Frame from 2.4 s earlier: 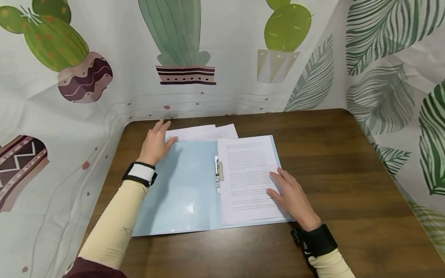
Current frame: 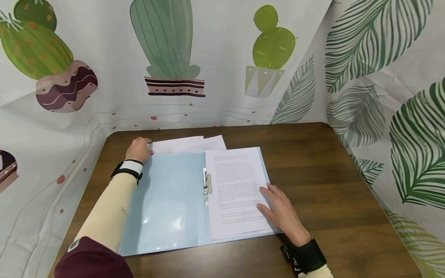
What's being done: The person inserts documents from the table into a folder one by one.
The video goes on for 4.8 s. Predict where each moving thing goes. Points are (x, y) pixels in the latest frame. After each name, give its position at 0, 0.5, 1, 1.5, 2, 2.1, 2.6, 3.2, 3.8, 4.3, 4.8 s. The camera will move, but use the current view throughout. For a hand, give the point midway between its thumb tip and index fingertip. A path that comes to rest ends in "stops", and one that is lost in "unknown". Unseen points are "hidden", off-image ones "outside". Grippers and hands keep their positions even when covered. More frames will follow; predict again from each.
white sheet with printed text: (177, 146) (177, 145) (177, 145) (177, 146) (176, 145) (176, 145) (173, 141) (168, 134) (158, 123) (164, 119) (191, 133)
left hand: (149, 147) (150, 147) (150, 146) (153, 140) (153, 138) (153, 137) (155, 127) (148, 111) (127, 88) (121, 81) (144, 95)

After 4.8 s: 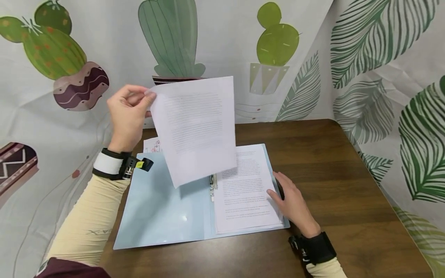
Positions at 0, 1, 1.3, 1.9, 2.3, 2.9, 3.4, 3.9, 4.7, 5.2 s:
white sheet with printed text: (196, 130) (237, 174) (238, 177) (241, 178) (248, 173) (251, 176) (251, 178) (248, 181) (244, 185) (243, 186)
left hand: (151, 93) (198, 132) (200, 135) (201, 135) (199, 141) (196, 170) (197, 180) (197, 185) (198, 188) (198, 189)

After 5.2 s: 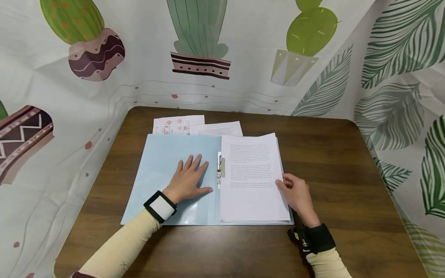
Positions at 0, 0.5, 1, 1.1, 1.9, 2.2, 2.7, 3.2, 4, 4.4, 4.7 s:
right hand: (275, 178) (276, 179) (276, 180) (276, 180) (261, 187) (260, 190) stops

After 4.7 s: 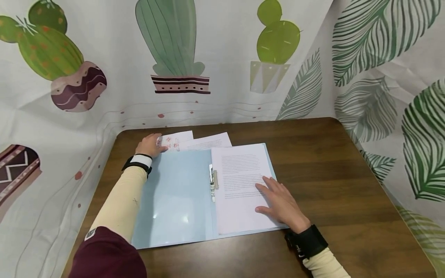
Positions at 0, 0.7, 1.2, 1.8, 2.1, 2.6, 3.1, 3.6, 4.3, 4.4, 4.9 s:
technical drawing sheet with red stamps: (172, 143) (172, 143) (172, 143) (172, 143) (172, 142) (171, 142) (171, 142) (170, 142) (167, 139) (166, 139) (159, 133)
left hand: (160, 142) (162, 142) (161, 142) (161, 139) (158, 136) (156, 137) (156, 137) (153, 137) (149, 129) (148, 127) (138, 113)

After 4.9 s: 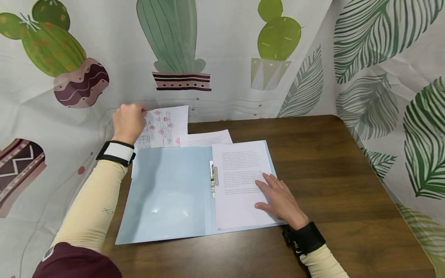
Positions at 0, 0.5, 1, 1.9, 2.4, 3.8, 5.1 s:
technical drawing sheet with red stamps: (161, 130) (154, 125) (152, 109) (199, 120) (211, 157) (220, 182) (259, 167)
left hand: (141, 110) (127, 95) (115, 80) (154, 95) (177, 118) (193, 139) (195, 159)

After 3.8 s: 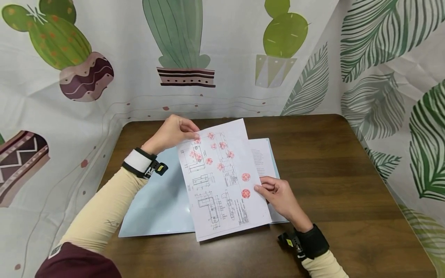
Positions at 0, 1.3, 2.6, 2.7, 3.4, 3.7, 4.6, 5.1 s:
technical drawing sheet with red stamps: (222, 179) (262, 164) (268, 175) (267, 175) (250, 176) (247, 177) stops
left hand: (197, 135) (198, 156) unknown
right hand: (250, 185) (286, 176) (293, 184) (292, 184) (274, 180) (271, 181) stops

